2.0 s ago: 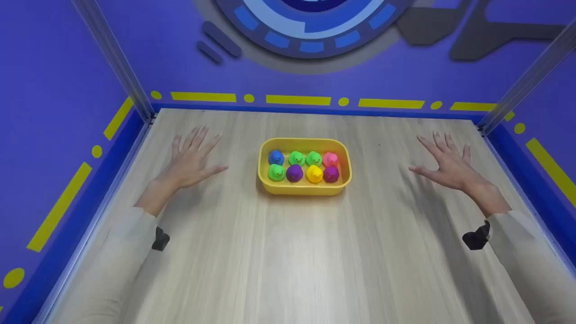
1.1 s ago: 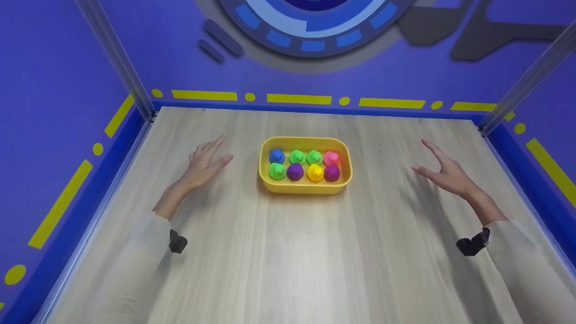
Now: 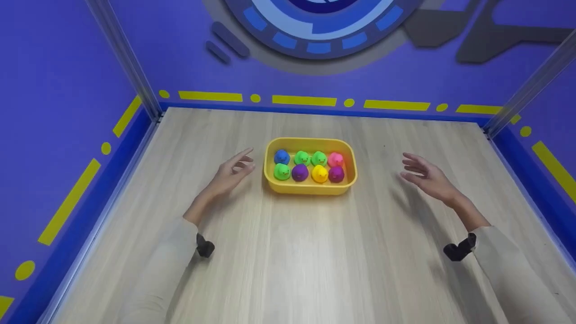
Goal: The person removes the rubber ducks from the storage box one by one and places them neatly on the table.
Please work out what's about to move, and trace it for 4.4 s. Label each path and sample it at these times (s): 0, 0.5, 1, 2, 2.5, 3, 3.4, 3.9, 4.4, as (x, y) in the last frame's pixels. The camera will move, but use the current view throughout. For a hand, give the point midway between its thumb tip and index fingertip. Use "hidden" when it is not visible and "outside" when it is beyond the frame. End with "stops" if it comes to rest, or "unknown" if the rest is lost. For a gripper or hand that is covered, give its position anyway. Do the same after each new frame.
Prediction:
left hand: (257, 161) (266, 162) (275, 160) stops
right hand: (405, 167) (393, 171) (384, 175) (352, 167) (340, 172) (337, 178) (335, 179) (334, 176) (338, 168)

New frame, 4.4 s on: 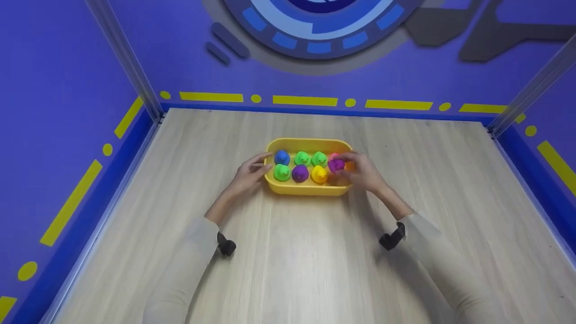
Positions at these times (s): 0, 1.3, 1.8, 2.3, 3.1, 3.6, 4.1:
magenta rubber duck: (337, 165) (362, 160) (373, 165) (369, 174) (365, 179) stops
right hand: (338, 169) (362, 164) (375, 169) (371, 179) (364, 183) (363, 181) (368, 174)

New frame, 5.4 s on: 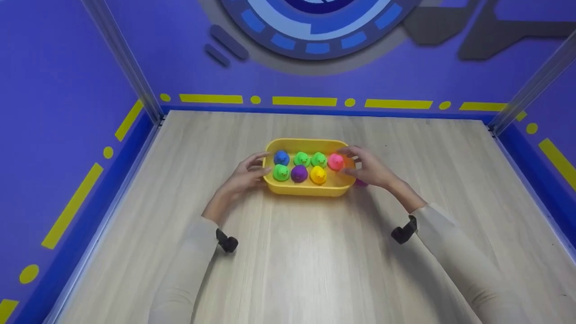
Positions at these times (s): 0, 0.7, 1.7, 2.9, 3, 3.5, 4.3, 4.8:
yellow rubber duck: (318, 175) (318, 175) (317, 175) (326, 167) (327, 166) (332, 164) (346, 162) (356, 161)
right hand: (342, 165) (322, 176) (318, 179) (329, 171) (331, 171) (334, 171) (347, 167) (358, 166)

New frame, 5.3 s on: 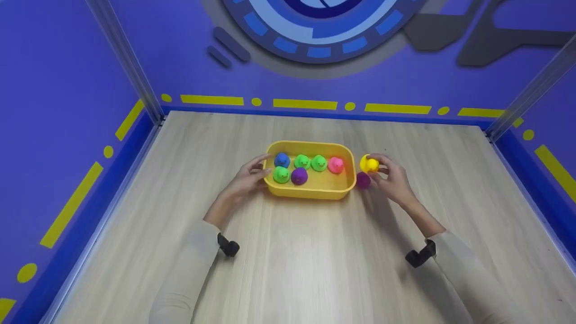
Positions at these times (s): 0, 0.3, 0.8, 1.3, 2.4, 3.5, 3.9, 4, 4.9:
yellow rubber duck: (369, 164) (377, 164) (384, 170) (385, 176) (380, 181) stops
right hand: (371, 168) (379, 169) (386, 174) (389, 180) (383, 183) (388, 175) (374, 163) (367, 160) (324, 170)

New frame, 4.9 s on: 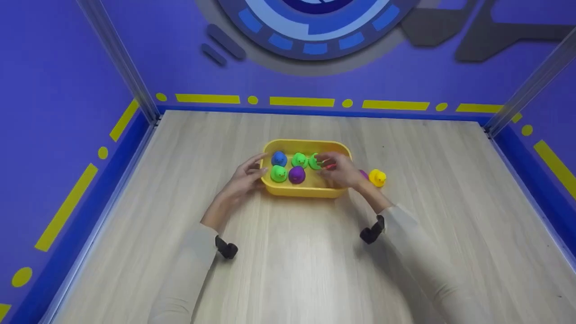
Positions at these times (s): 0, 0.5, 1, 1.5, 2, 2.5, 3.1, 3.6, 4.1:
purple rubber duck: (297, 175) (297, 175) (297, 175) (295, 176) (297, 177) (304, 171) (314, 170) (322, 166) (330, 162)
right hand: (321, 168) (306, 176) (299, 179) (297, 182) (298, 182) (306, 177) (316, 176) (325, 171) (333, 167)

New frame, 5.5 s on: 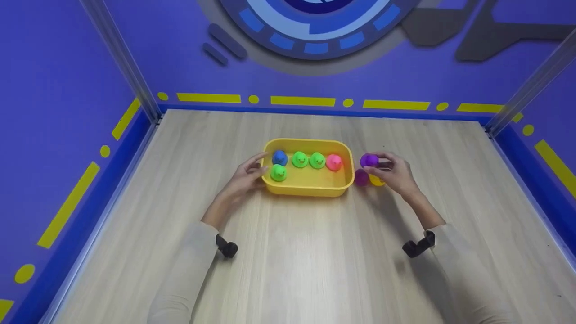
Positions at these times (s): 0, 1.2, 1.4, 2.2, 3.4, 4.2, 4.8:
purple rubber duck: (369, 161) (398, 170) (400, 173) (400, 180) (394, 182) stops
right hand: (371, 166) (398, 174) (401, 176) (401, 183) (401, 181) (382, 164) (353, 151)

